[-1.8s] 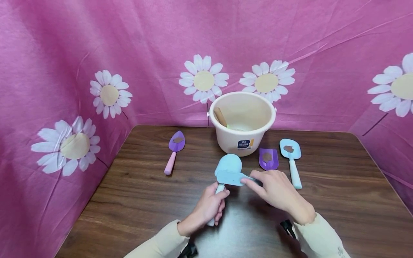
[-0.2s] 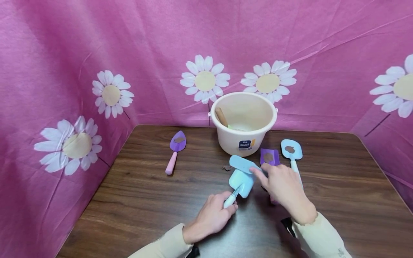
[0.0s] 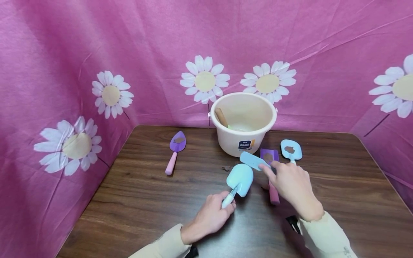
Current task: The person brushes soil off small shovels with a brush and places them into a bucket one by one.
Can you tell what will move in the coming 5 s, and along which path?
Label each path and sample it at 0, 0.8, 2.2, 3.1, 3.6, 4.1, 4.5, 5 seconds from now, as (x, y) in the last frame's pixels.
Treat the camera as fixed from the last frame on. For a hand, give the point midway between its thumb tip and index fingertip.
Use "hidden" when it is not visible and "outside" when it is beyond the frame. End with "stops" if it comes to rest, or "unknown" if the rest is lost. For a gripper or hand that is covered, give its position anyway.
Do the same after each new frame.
light blue shovel with pale handle: (236, 187) (221, 151) (235, 121) (229, 125) hidden hidden hidden hidden
light blue brush: (259, 163) (254, 174) (252, 176) stops
left hand: (239, 207) (222, 168) (233, 128) (214, 123) (177, 136) (173, 158) (175, 161) (176, 161)
right hand: (270, 171) (269, 183) (266, 184) (265, 184) (265, 184) (266, 185) stops

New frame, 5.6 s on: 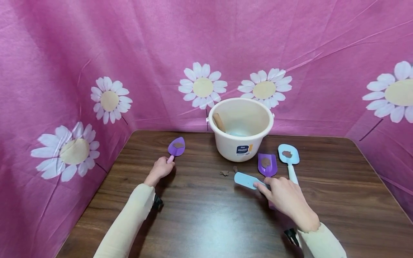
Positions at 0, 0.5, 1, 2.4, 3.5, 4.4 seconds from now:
light blue brush: (252, 182) (251, 182) (249, 182) (226, 184) (230, 175) (232, 182)
pointed purple shovel with pink handle: (173, 156) (174, 157) (185, 167) (215, 191) (216, 193) (213, 189)
left hand: (174, 164) (178, 168) (190, 181) (222, 213) (222, 216) (219, 211)
right hand: (267, 190) (266, 190) (263, 191) (240, 192) (244, 186) (248, 189)

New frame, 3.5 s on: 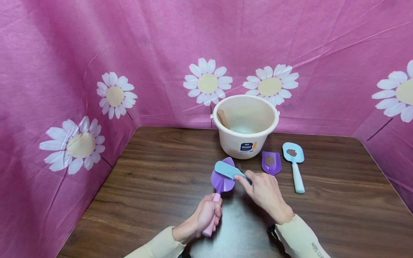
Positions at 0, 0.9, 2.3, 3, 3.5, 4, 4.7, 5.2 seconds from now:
light blue brush: (233, 173) (235, 179) (237, 165) (234, 172) (233, 169) (238, 163) (238, 168) (228, 183)
left hand: (225, 212) (222, 208) (221, 204) (220, 209) (221, 208) (221, 209) (221, 212) (219, 209)
right hand: (248, 183) (251, 187) (251, 178) (250, 182) (248, 180) (252, 175) (253, 178) (244, 190)

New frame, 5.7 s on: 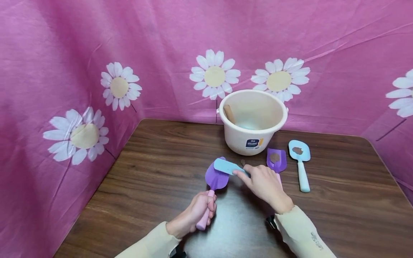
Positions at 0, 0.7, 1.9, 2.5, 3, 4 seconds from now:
light blue brush: (232, 169) (226, 178) (228, 181) (246, 162) (230, 183) (232, 184)
pointed purple shovel with pink handle: (213, 187) (214, 188) (222, 188) stops
left hand: (219, 207) (220, 207) (228, 209) stops
right hand: (247, 178) (244, 185) (245, 188) (259, 174) (247, 191) (248, 192)

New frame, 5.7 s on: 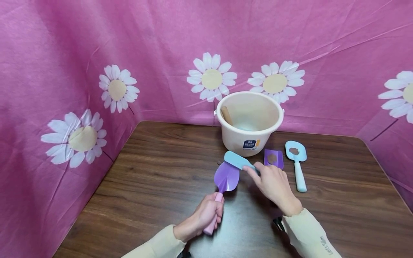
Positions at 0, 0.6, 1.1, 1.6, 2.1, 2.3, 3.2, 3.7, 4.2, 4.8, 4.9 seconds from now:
light blue brush: (242, 163) (230, 181) (246, 160) (252, 154) (251, 157) (245, 162) (233, 178) (251, 164) (236, 182) (251, 164) (250, 164)
left hand: (227, 213) (226, 210) (226, 212) (229, 206) (226, 198) (228, 201) (226, 206) (227, 209) stops
right hand: (256, 175) (247, 189) (259, 172) (267, 165) (268, 169) (262, 173) (249, 187) (264, 176) (254, 190) (266, 176) (264, 177)

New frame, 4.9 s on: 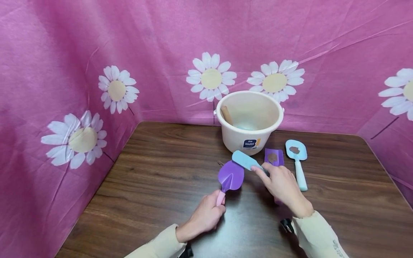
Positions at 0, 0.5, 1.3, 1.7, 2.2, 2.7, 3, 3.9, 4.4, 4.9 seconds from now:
light blue brush: (250, 163) (233, 180) (248, 165) (254, 162) (244, 178) (258, 165) (244, 179) (245, 176) (248, 176) (254, 163)
right hand: (264, 176) (250, 189) (264, 178) (269, 176) (264, 187) (275, 178) (265, 187) (265, 187) (267, 186) (271, 177)

